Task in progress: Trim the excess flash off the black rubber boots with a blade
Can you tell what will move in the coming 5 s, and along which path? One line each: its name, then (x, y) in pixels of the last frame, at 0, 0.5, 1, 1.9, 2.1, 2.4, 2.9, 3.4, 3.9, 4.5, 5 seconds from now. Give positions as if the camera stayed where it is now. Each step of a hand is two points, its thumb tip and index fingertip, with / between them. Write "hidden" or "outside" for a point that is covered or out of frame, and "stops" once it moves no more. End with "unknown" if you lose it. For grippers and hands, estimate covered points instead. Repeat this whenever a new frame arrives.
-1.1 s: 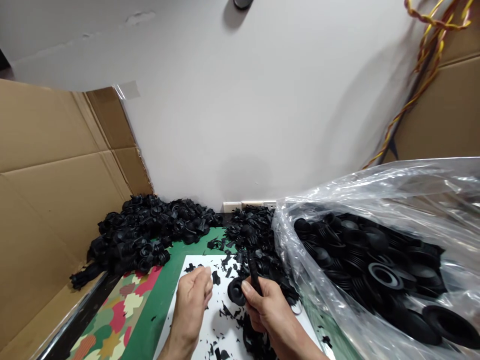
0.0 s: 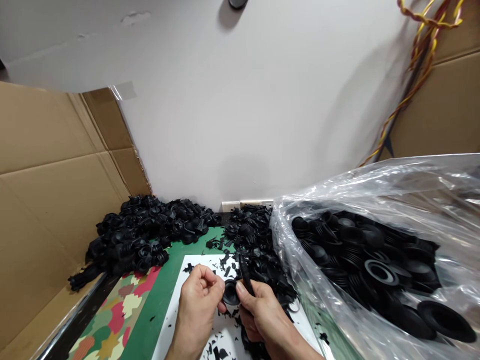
left hand: (226, 279)/(215, 285) (218, 285)/(228, 291) (220, 285)/(229, 294) (221, 290)/(229, 301) (224, 290)/(232, 299) (229, 288)/(234, 309) (217, 281)/(216, 296) (205, 290)/(209, 274) (221, 294)/(224, 280) (220, 293)/(229, 303) (221, 289)/(232, 306)
right hand: (231, 276)/(234, 299) (238, 277)/(244, 295) (239, 281)/(240, 296) (237, 278)/(244, 297) (237, 276)/(248, 298) (231, 280)/(243, 298) (233, 278)/(243, 296) (233, 276)/(247, 295) (232, 276)/(243, 295) (231, 280)/(242, 297) (230, 282)/(238, 299)

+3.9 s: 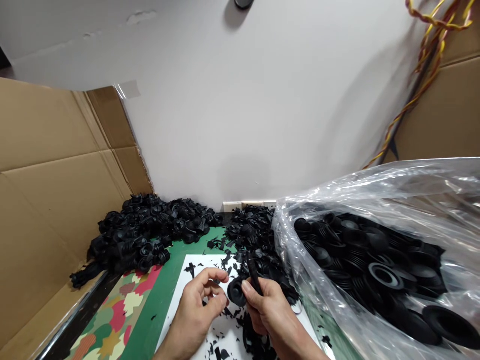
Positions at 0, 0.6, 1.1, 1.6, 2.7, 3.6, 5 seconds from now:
left hand: (224, 294)/(227, 280) (223, 292)/(232, 303) (224, 289)/(234, 306) (216, 283)/(215, 298) (228, 307)/(229, 284) (223, 290)/(234, 308) (239, 301)/(236, 279)

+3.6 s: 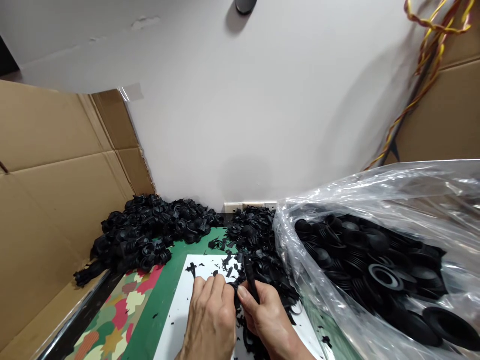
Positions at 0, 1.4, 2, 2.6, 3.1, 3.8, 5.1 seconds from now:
small black ribbed rubber boot: (237, 295) (236, 292) (231, 288) (230, 288) (236, 290) (239, 289) (243, 284)
black-handled trimming tool: (251, 279) (253, 278) (261, 273) (260, 274) (252, 277) (256, 275) (261, 270)
left hand: (224, 289)/(235, 307) (239, 300)/(237, 279) (235, 300)/(232, 276) (237, 303)/(232, 277) (231, 289)/(231, 275) (226, 288)/(237, 293) (231, 279)/(237, 294)
right hand: (233, 283)/(240, 297) (238, 277)/(241, 297) (244, 268)/(242, 284) (242, 271)/(242, 288) (233, 279)/(240, 295) (240, 271)/(250, 294) (249, 268)/(255, 289)

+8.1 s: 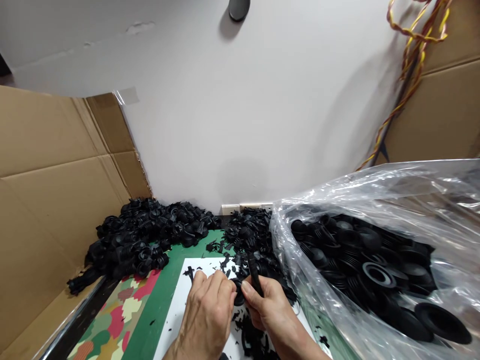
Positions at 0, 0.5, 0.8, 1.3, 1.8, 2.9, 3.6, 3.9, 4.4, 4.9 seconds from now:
small black ribbed rubber boot: (239, 292) (239, 289) (240, 286) (237, 287) (235, 287) (234, 290) (229, 289) (228, 292) (223, 294) (223, 295)
black-handled trimming tool: (255, 275) (258, 272) (260, 270) (256, 272) (254, 274) (254, 275) (252, 277) (252, 278) (249, 282) (274, 270)
left hand: (224, 287)/(234, 301) (225, 284)/(230, 297) (208, 263)/(206, 287) (240, 305)/(237, 273) (240, 300)/(235, 278) (234, 301)/(239, 281) (227, 294)/(230, 282) (226, 295)/(235, 286) (226, 292)/(227, 295) (223, 294)/(227, 295)
right hand: (237, 277)/(247, 295) (237, 275)/(250, 292) (244, 270)/(256, 292) (243, 272)/(249, 294) (240, 273)/(244, 294) (239, 276)/(248, 302) (233, 284)/(246, 299) (234, 284)/(244, 298) (232, 284)/(240, 299) (256, 270)/(252, 272)

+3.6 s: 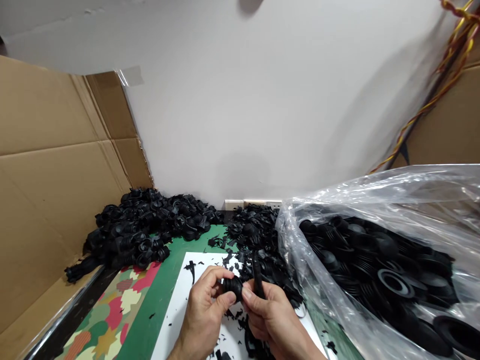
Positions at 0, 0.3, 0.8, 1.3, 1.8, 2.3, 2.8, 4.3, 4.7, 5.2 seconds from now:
small black ribbed rubber boot: (233, 287) (232, 290) (227, 292) (227, 293) (224, 295) (227, 296) (227, 296) (225, 293) stops
black-handled trimming tool: (258, 276) (258, 276) (255, 280) (284, 271) (276, 284) (275, 294) (280, 284) (293, 268) (282, 280) (285, 278)
left hand: (230, 292)/(233, 279) (230, 293)/(240, 284) (229, 290)/(231, 292) (226, 291)/(231, 293) (226, 295)/(231, 295) (227, 297)/(232, 297) (227, 296)/(231, 297) (228, 294)/(232, 293) stops
right hand: (238, 282)/(251, 298) (240, 283)/(248, 296) (238, 282)/(244, 298) (266, 270)/(258, 270) (250, 285)/(253, 284) (246, 293)/(246, 297) (251, 286)/(253, 286) (267, 268)/(267, 268) (256, 280)/(257, 282) (260, 278)/(260, 281)

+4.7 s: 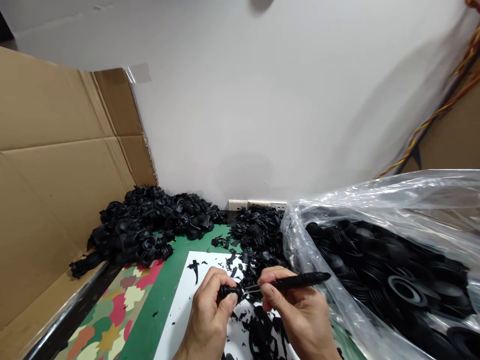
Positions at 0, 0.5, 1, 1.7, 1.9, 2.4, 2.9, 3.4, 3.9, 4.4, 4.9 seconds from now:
small black ribbed rubber boot: (230, 292) (229, 292) (229, 294) (237, 303) (243, 308) (237, 299) (234, 299) (233, 301) (232, 301) (237, 303) (236, 303)
black-handled trimming tool: (290, 282) (293, 280) (285, 292) (283, 318) (320, 270) (292, 282) (287, 288) (289, 291) (283, 301) (305, 274) (286, 290)
left hand: (232, 292)/(236, 291) (230, 291)/(236, 291) (233, 294)/(238, 296) (247, 311)/(249, 315) (249, 319)/(253, 315) (243, 303)/(243, 297) (244, 304)/(243, 300) (244, 303)/(244, 302) (253, 302)/(246, 304) (243, 309)/(246, 303) (246, 306)/(247, 303)
right hand: (264, 282)/(263, 283) (267, 280)/(267, 283) (254, 293)/(254, 290) (254, 297)/(248, 304) (289, 260)/(290, 260) (263, 282)/(264, 283) (256, 293)/(256, 289) (259, 293)/(258, 292) (250, 302)/(248, 305) (277, 268)/(277, 267) (258, 294)/(258, 294)

